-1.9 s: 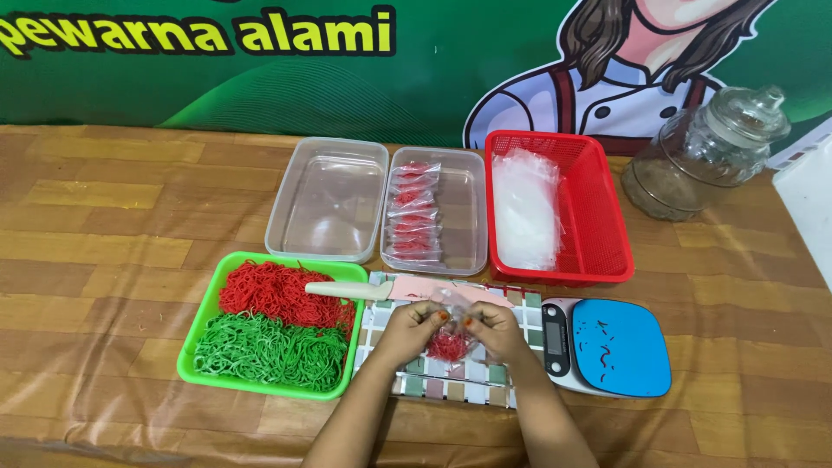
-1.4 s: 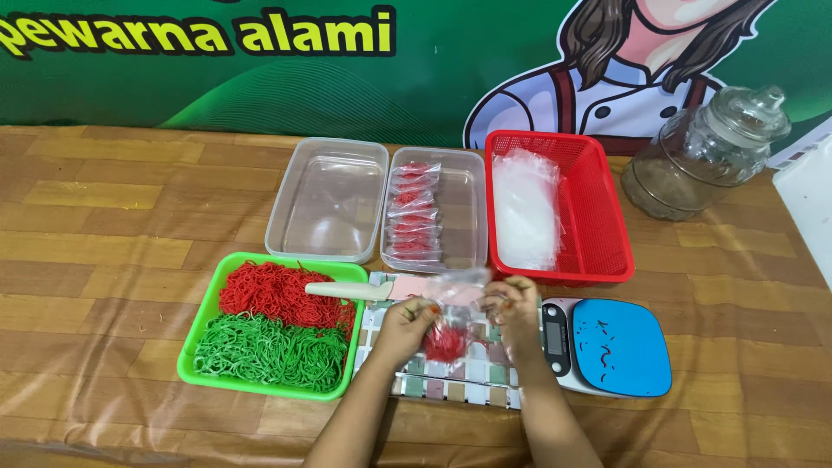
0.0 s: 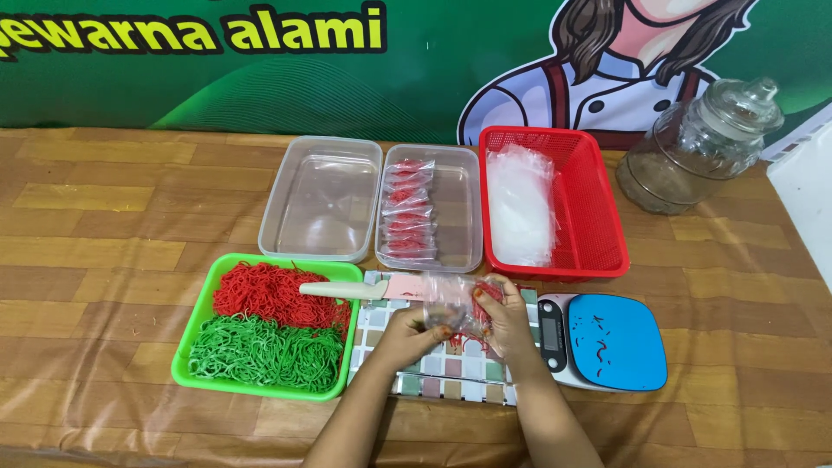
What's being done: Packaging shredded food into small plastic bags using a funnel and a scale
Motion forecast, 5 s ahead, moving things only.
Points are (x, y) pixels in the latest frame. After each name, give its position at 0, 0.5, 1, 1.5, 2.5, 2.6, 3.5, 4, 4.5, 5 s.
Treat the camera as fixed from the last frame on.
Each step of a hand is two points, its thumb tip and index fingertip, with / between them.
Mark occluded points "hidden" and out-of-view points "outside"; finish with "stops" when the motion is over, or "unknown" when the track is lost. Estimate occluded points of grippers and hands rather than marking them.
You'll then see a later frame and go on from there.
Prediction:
small plastic bag of red shreds: (462, 303) (465, 288) (458, 309) (452, 309) (437, 311) (439, 320) (445, 316) (444, 327) (439, 317) (437, 288)
left hand: (454, 332)/(452, 321) (399, 292)/(405, 317) (416, 317)/(416, 282) (393, 291)/(392, 283) (429, 303)/(434, 285) (431, 301)/(432, 281) (434, 313)/(439, 301) (457, 347)/(446, 301) (446, 330)/(439, 305) (443, 321)/(434, 284)
right hand: (472, 291)/(484, 279) (489, 283)/(499, 278) (498, 279)/(480, 278) (503, 277)/(485, 282) (460, 308)/(475, 285) (467, 306)/(482, 283) (467, 305)/(465, 305) (469, 315)/(465, 314) (464, 312)/(470, 302) (434, 332)/(447, 287)

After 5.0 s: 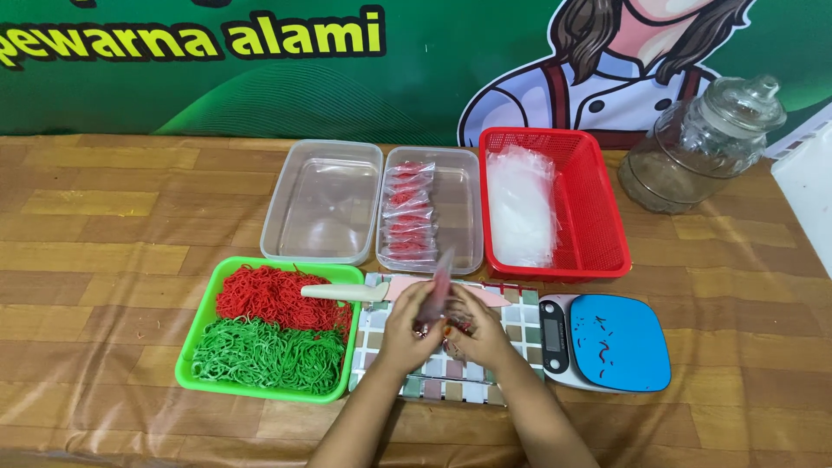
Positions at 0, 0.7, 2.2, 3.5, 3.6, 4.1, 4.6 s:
small plastic bag of red shreds: (438, 289) (451, 314) (460, 259) (448, 263) stops
left hand: (444, 322)/(435, 285) (436, 322)/(449, 297) (451, 262)/(455, 263) (426, 303)/(428, 291) (420, 306)/(419, 293) (338, 318)/(315, 294) (324, 315)/(312, 293)
right hand: (435, 332)/(448, 288) (448, 319)/(446, 301) (463, 313)/(460, 300) (452, 314)/(454, 286) stops

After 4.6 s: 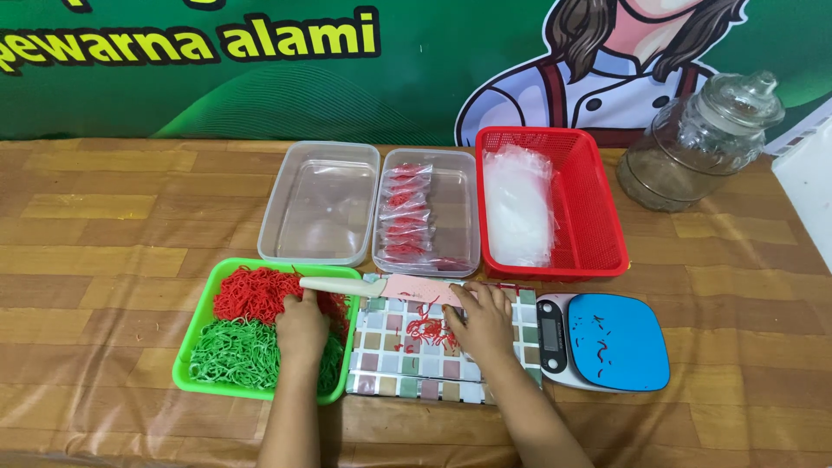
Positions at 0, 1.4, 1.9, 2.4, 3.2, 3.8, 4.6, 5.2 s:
bunch of red shreds: (325, 308) (328, 309) (333, 309) (339, 306) (358, 311) (384, 313) (402, 312) (412, 315)
left hand: (321, 317)/(310, 295) (319, 319)/(326, 300) (334, 303)/(335, 288) (336, 303)/(347, 285) (398, 318)/(413, 298) (369, 323)/(381, 306) (401, 318)/(404, 301) (416, 318)/(419, 304)

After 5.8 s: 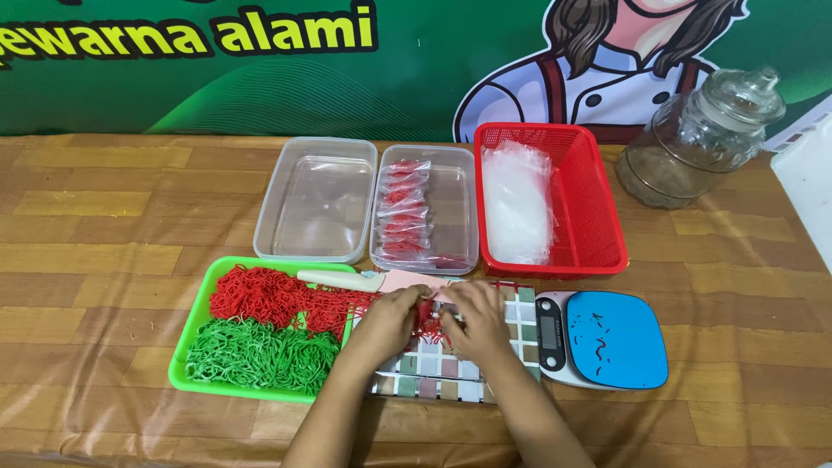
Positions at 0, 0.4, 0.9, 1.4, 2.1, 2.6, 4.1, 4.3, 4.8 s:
bunch of red shreds: (424, 316) (426, 319) (411, 317) (406, 316) (408, 311) (403, 306) (402, 311) (406, 313) (415, 312)
left hand: (415, 311)/(429, 292) (414, 315)/(429, 298) (384, 308)/(390, 296) (374, 308)/(374, 304) (390, 311)/(397, 295) (387, 305)/(394, 295) (393, 305)/(394, 295) (399, 312)/(399, 305) (391, 308)/(391, 291)
right hand: (444, 314)/(441, 289) (440, 317)/(437, 310) (453, 310)/(443, 306) (448, 309)/(443, 304) (431, 324)/(420, 290) (416, 310)/(415, 300) (422, 307)/(418, 290) (406, 322)/(406, 299) (437, 296)/(430, 287)

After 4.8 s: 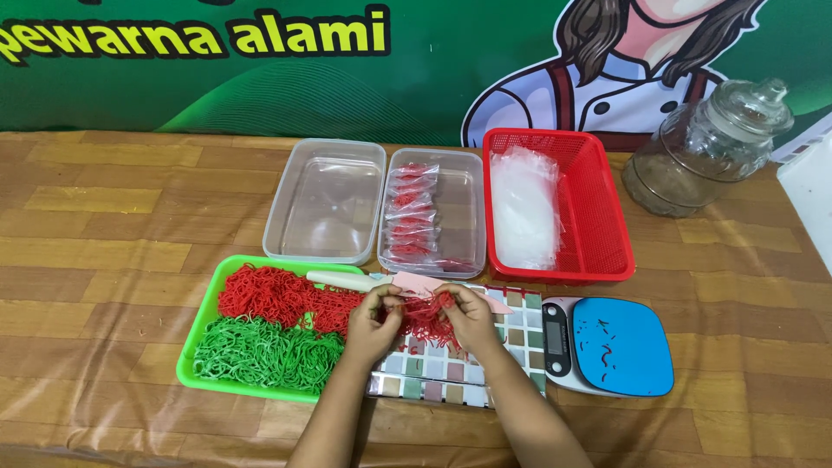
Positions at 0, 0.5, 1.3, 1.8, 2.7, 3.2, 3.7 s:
pink knife with cream handle: (406, 282) (406, 282) (406, 282) (406, 282) (407, 282) (399, 296) (382, 271)
left hand: (398, 310)/(399, 293) (423, 318)/(424, 299) (408, 306)/(418, 310) (372, 295)/(383, 277) (365, 302)/(387, 277) (391, 312)/(388, 286) (367, 290)/(365, 286)
right hand: (444, 299)/(437, 290) (430, 311)/(434, 286) (452, 300)/(450, 289) (456, 294)/(452, 292) (441, 305)/(442, 302) (444, 300)/(436, 296) (426, 313)/(424, 284)

